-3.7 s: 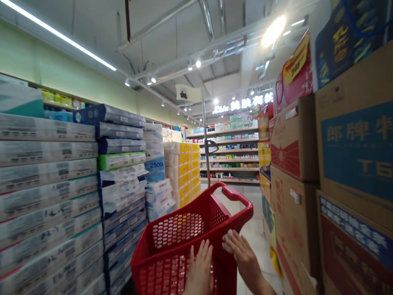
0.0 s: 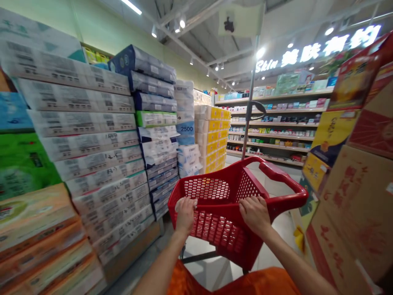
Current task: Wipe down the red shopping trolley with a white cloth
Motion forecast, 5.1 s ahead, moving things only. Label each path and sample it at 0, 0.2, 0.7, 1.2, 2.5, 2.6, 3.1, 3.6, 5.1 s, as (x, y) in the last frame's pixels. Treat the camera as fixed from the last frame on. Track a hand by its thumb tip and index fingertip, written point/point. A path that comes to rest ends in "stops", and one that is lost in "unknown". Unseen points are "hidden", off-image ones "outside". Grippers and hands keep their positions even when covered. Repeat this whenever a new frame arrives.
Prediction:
white cloth: (192, 203) (197, 204) (208, 206) (207, 207) (197, 206) (212, 208) (212, 208) (211, 209) (215, 200)
left hand: (191, 206)/(195, 200) (198, 208)/(201, 201) (198, 212)/(205, 202) (198, 211)/(204, 202) (192, 212)/(197, 202) (206, 214)/(212, 204) (206, 214)/(211, 203) (206, 214)/(210, 203) (211, 199)/(217, 195)
right hand: (241, 202)/(240, 204) (241, 203)/(241, 205) (243, 207)/(243, 207) (245, 207)/(244, 207) (244, 209)/(244, 209) (245, 209)/(244, 208) (246, 208)/(243, 206) (247, 207)/(243, 206) (219, 208)/(212, 199)

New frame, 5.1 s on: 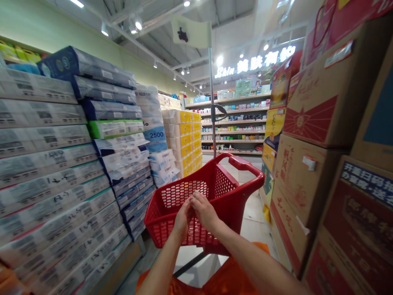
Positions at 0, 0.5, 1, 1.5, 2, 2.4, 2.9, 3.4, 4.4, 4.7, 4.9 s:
white cloth: (191, 202) (210, 195) (221, 188) (227, 187) (217, 197) (208, 201) (239, 220) (225, 222) (150, 230) (170, 231) (174, 232)
left hand: (187, 202)/(192, 196) (178, 228)/(180, 209) (181, 231)/(181, 209) (184, 230)/(182, 208) (183, 232)/(182, 209) (184, 232)/(183, 210) (184, 234)/(185, 212) (182, 242)/(185, 218) (138, 274)/(138, 247) (149, 265)/(151, 238) (171, 240)/(171, 223)
right hand: (195, 208)/(188, 201) (208, 203)/(204, 200) (224, 192)/(217, 191) (231, 193)/(223, 190) (221, 202)/(213, 199) (213, 207)/(205, 204) (247, 222)/(236, 218) (226, 225)/(219, 222) (152, 246)/(145, 244) (172, 247)/(165, 246) (180, 230)/(172, 221)

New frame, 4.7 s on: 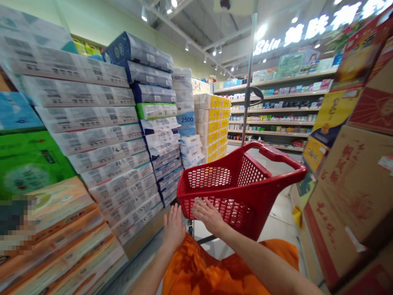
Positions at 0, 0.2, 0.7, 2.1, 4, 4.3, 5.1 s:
red shopping trolley: (233, 193) (233, 193) (233, 193) (233, 192) (235, 185) (233, 184) (228, 182)
white cloth: (197, 205) (201, 207) (204, 196) (254, 196) (230, 188) (235, 185) (233, 191)
left hand: (180, 226)/(181, 206) (199, 212)/(199, 198) (196, 214)/(199, 206) (227, 214)/(234, 198) unknown
right hand: (199, 218)/(192, 215) (207, 206)/(201, 197) (205, 205)/(199, 201) (255, 203)/(246, 197) (234, 188)/(226, 187) (236, 192)/(228, 187) (234, 198)/(225, 191)

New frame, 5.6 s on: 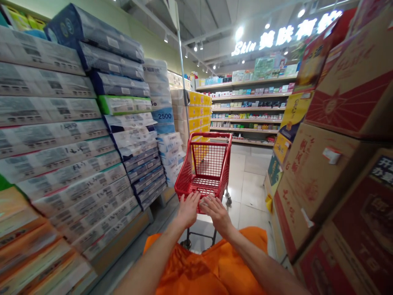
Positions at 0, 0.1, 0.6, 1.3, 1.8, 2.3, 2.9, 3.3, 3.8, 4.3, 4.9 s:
red shopping trolley: (206, 174) (206, 175) (202, 174) (200, 176) (199, 177) (196, 179) (195, 178) (199, 181) (203, 186) (203, 185) (204, 178)
white cloth: (204, 202) (210, 208) (191, 213) (208, 203) (216, 215) (200, 218) (197, 197) (200, 198) (212, 197) (206, 195) (205, 201)
left hand: (192, 213)/(198, 196) (187, 212)/(194, 195) (172, 214)/(181, 197) (189, 222)/(196, 204) (190, 223)/(197, 206) (179, 227)/(186, 209) (176, 217)/(181, 199) (181, 219)/(185, 200) (187, 222)/(190, 200) (185, 220)/(189, 199) (201, 208)/(203, 194)
right hand: (210, 218)/(202, 213) (210, 218)/(203, 214) (187, 221)/(183, 218) (212, 215)/(203, 210) (218, 218)/(210, 213) (200, 225)/(193, 221) (198, 204)/(193, 200) (201, 204)/(197, 197) (211, 202)/(206, 195) (210, 204)/(201, 197) (209, 211)/(205, 192)

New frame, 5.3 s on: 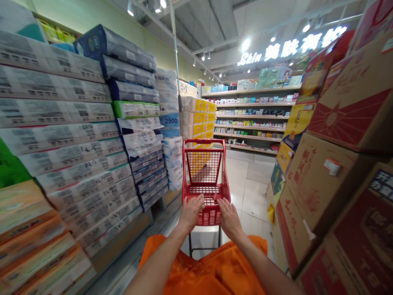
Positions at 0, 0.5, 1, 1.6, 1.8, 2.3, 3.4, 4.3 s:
white cloth: (200, 201) (196, 197) (207, 198) (194, 196) (212, 198) (211, 198) (208, 200) (196, 199)
right hand: (224, 214)/(217, 199) (223, 213)/(216, 197) (224, 209)/(219, 194) (223, 209)/(220, 193) (221, 208)/(218, 193) (220, 207)/(218, 193) (218, 212)/(216, 195) (214, 215)/(207, 203)

